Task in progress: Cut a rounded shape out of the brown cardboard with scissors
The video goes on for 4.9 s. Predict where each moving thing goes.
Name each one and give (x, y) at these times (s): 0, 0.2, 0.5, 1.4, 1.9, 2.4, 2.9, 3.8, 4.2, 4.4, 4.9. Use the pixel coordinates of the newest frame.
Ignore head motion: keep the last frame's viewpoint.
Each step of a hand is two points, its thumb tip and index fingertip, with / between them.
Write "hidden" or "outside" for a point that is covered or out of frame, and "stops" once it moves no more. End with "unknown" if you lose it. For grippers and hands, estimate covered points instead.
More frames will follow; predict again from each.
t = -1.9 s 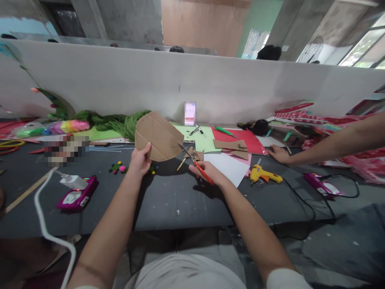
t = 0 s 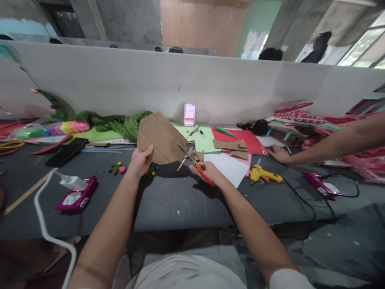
brown cardboard piece: (161, 138) (162, 139) (163, 140) (164, 140) (165, 140) (165, 140) (165, 140) (164, 139) (166, 142) stops

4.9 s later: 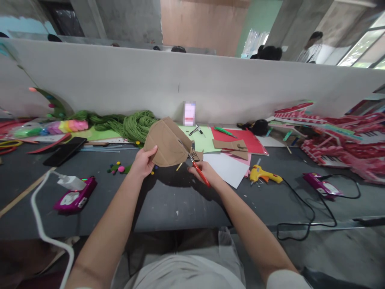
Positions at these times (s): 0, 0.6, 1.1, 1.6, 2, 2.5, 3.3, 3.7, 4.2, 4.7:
brown cardboard piece: (167, 142) (166, 141) (166, 140) (164, 139) (163, 139) (162, 138) (171, 134) (170, 132) (154, 127) (150, 124)
red and yellow handled scissors: (194, 162) (194, 162) (195, 161) (194, 161) (190, 166) (190, 162) (191, 161) (189, 160) (185, 164) (197, 160)
left hand: (158, 148)/(157, 143) (159, 145)/(155, 140) (158, 144)/(155, 139) (156, 145)/(154, 140) (154, 144)/(152, 140) (154, 143)/(151, 140) (172, 151)/(171, 148) (171, 150)/(170, 149) (156, 144)/(154, 142) (141, 139)/(141, 141)
right hand: (187, 171)/(196, 175) (184, 170)/(192, 175) (187, 170)/(192, 176) (186, 171)/(193, 175) (192, 177)/(189, 173) (187, 173)/(192, 171) (183, 171)/(191, 169) (181, 173)/(190, 170) (180, 176)/(188, 173) (193, 163)/(199, 172)

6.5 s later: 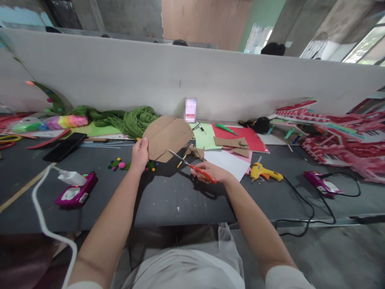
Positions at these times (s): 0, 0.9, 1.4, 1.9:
brown cardboard piece: (167, 138) (167, 136) (166, 136) (160, 133)
right hand: (189, 172)/(197, 178) (192, 171)/(201, 176) (190, 171)/(199, 175) (197, 168)/(202, 176)

